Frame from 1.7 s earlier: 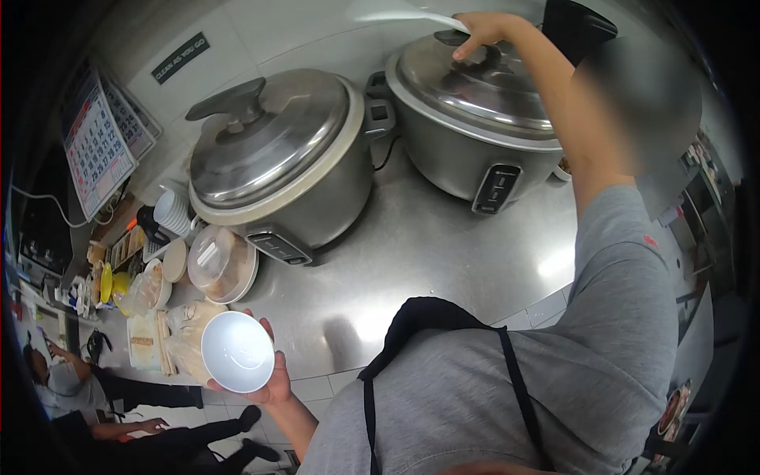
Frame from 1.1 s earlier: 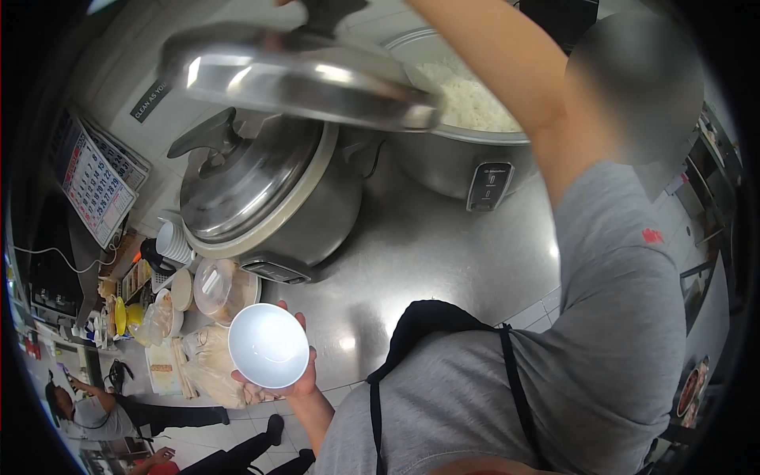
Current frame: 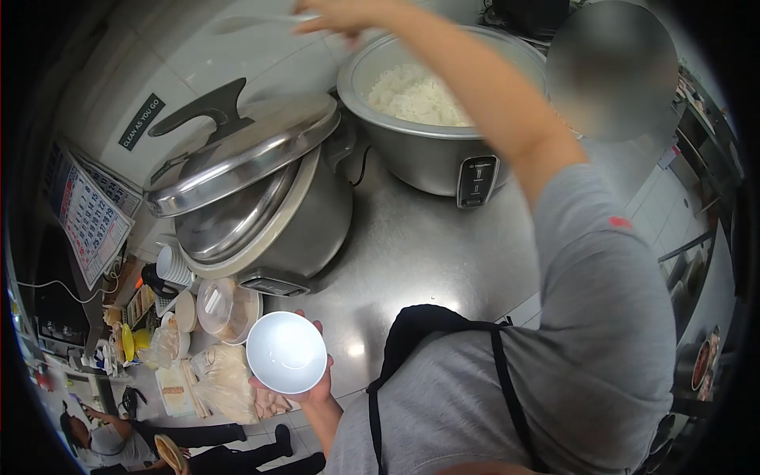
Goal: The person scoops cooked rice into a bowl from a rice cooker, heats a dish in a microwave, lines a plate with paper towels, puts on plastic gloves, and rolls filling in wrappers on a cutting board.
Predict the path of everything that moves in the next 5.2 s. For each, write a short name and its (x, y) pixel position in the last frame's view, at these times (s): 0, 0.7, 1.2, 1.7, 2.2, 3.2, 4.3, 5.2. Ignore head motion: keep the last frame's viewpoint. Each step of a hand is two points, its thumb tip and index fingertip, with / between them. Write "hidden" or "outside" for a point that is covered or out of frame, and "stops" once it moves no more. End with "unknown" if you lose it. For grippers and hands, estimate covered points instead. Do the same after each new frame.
small white bowl: (286, 353) (360, 159) (399, 59) (400, 62) (405, 63) (398, 66) (420, 67) (412, 60)
white plastic rice paddle: (271, 21) (495, 53) (497, 74) (490, 63) (469, 51) (486, 69) (445, 40) (447, 39)
left hand: (247, 381)/(268, 322) (333, 186)/(323, 146) (420, 51)/(363, 51) (416, 41)/(370, 58) (374, 35)/(393, 52) (362, 47)/(382, 53) (378, 45)/(423, 47) (369, 37)/(415, 35)
right hand: (304, 35)/(311, 17) (488, 65)/(492, 61) (479, 100)/(489, 93) (489, 65)/(500, 69) (479, 52)/(471, 47) (495, 75)/(493, 73) (475, 54)/(451, 39) (477, 56)/(459, 35)

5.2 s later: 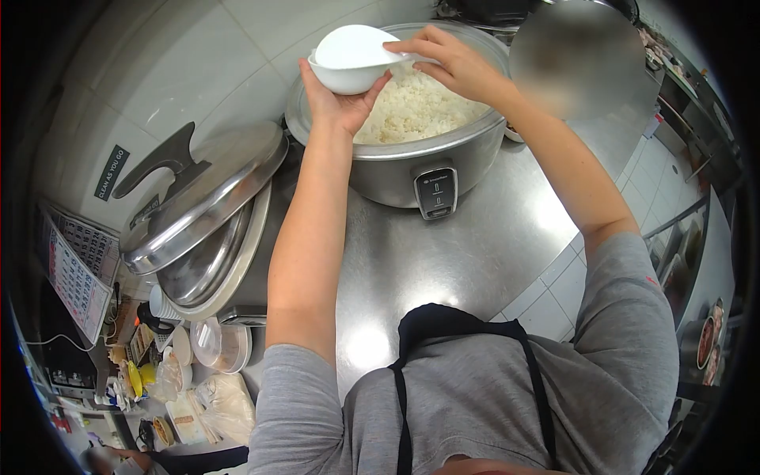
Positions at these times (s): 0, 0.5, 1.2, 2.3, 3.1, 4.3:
small white bowl: (349, 76) (327, 63) (315, 87) (343, 82) (339, 79) (319, 80)
white plastic rice paddle: (378, 49) (371, 33) (445, 93) (366, 33) (370, 46) (381, 65)
left hand: (297, 61)/(350, 47) (279, 66)/(312, 44) (265, 93)/(301, 68) (295, 74)/(344, 59) (293, 73)/(339, 54) (271, 85)/(315, 54)
right hand: (415, 62)/(390, 42) (401, 58)/(391, 37) (452, 92)/(463, 92) (407, 56)/(377, 38) (398, 55)/(376, 38) (393, 73)/(381, 57)

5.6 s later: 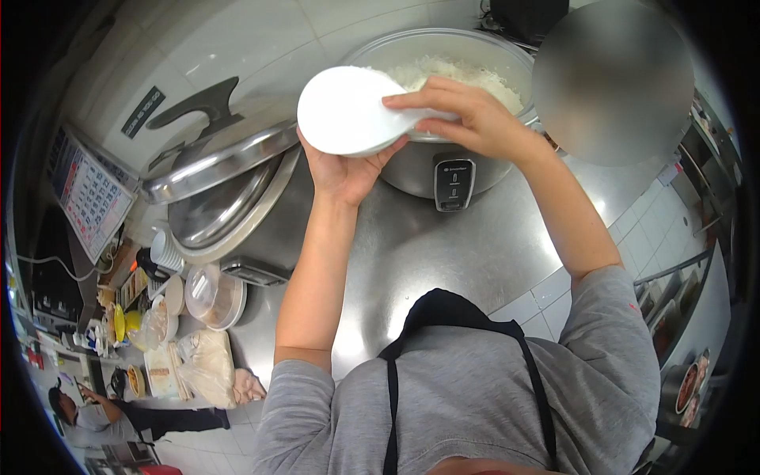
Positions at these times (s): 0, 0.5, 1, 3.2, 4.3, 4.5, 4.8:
small white bowl: (354, 140) (316, 258) (304, 304) hidden (266, 445) (250, 472) outside
white plastic rice paddle: (374, 112) (339, 245) (298, 243) hidden hidden (129, 303) (174, 252)
steel rice cooker lid: (223, 148) (223, 148) (223, 148) hidden (371, 127) stops
left hand: (293, 114)/(357, 86) (258, 284)/(290, 230) (244, 335)/(271, 288) unknown
right hand: (425, 124)/(395, 99) (375, 269)/(357, 234) (324, 258)/(311, 244) unknown

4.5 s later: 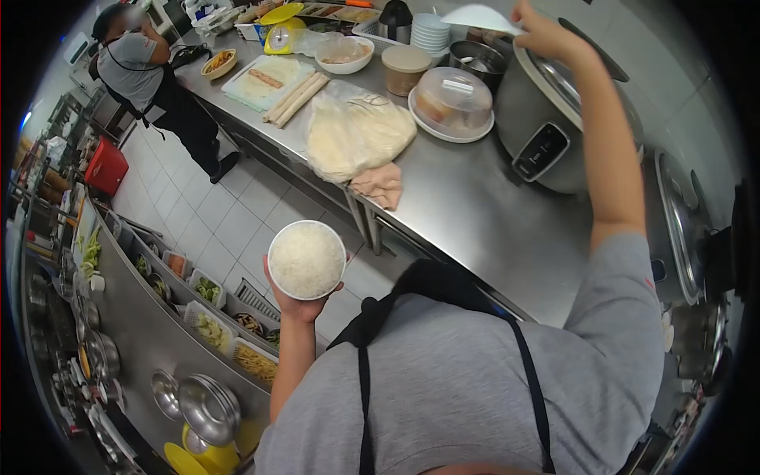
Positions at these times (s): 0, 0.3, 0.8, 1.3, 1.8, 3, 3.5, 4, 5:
small white bowl: (306, 260) (235, 270) (205, 165) (211, 131) (225, 107) (255, 51) stops
white plastic rice paddle: (493, 20) (473, 47) (466, 50) (460, 53) stops
beige clay pot of food: (218, 63) (218, 63) (218, 63) (218, 63) (218, 63) (217, 62) hidden hidden outside
left hand: (263, 257)/(310, 230) (201, 277)/(234, 243) (177, 171)/(207, 143) (180, 123)/(205, 107) (188, 95)/(211, 87) (205, 72)/(210, 74) unknown
right hand: (521, 42)/(521, 25) (482, 35)/(477, 27) (389, 20)/outside (205, 126)/(177, 98) (203, 99)/(185, 81) outside unknown

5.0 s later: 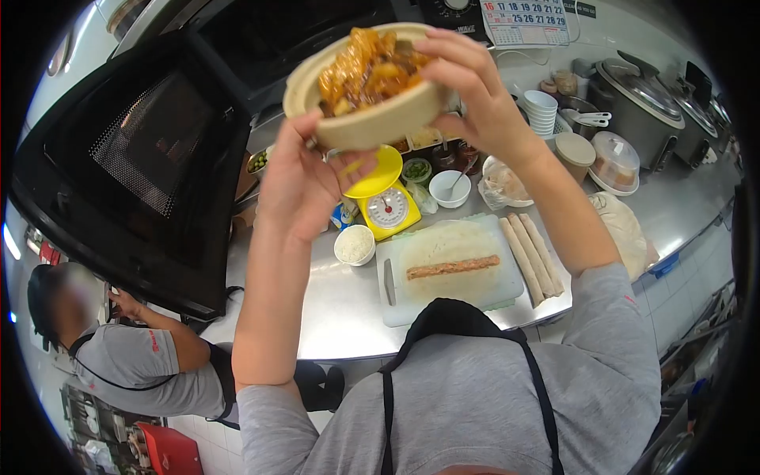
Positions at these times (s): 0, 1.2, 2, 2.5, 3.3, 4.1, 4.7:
beige clay pot of food: (370, 85) (301, 28) hidden hidden hidden hidden hidden
black microwave door: (131, 172) (151, 154) (312, 33) (312, 33) hidden hidden hidden
left hand: (314, 112)/(342, 108) (234, 291)/(197, 236) (430, 85)/(391, 56) (325, 364)/(300, 359) outside outside outside
right hand: (428, 116)/(425, 74) (363, 8)/outside (445, 2)/outside outside (245, 422)/(248, 425) (210, 463)/(208, 461) (200, 421)/(201, 420)

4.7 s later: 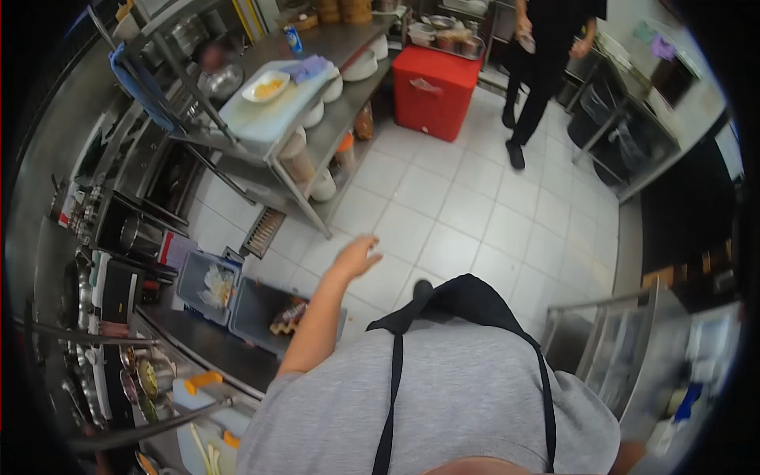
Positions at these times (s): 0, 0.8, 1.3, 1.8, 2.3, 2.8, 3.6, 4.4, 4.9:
round white plate: hidden hidden hidden hidden hidden hidden (425, 41) (343, 44) (344, 40)
left hand: (380, 260)/(375, 246) (346, 154)/(342, 154) (358, 132)/(350, 143) (360, 89)/(353, 98) (369, 95)/(362, 104) (371, 93)/(365, 101) (373, 69)/(367, 77) outside outside
right hand: (514, 359)/(514, 354) (433, 107)/(434, 113) (394, 32)/(399, 36) (395, 47)/(400, 49) (399, 48)/(405, 50) (402, 49)/(407, 51) (425, 31)/(422, 32) (348, 32)/(346, 33) (351, 31)/(350, 28)

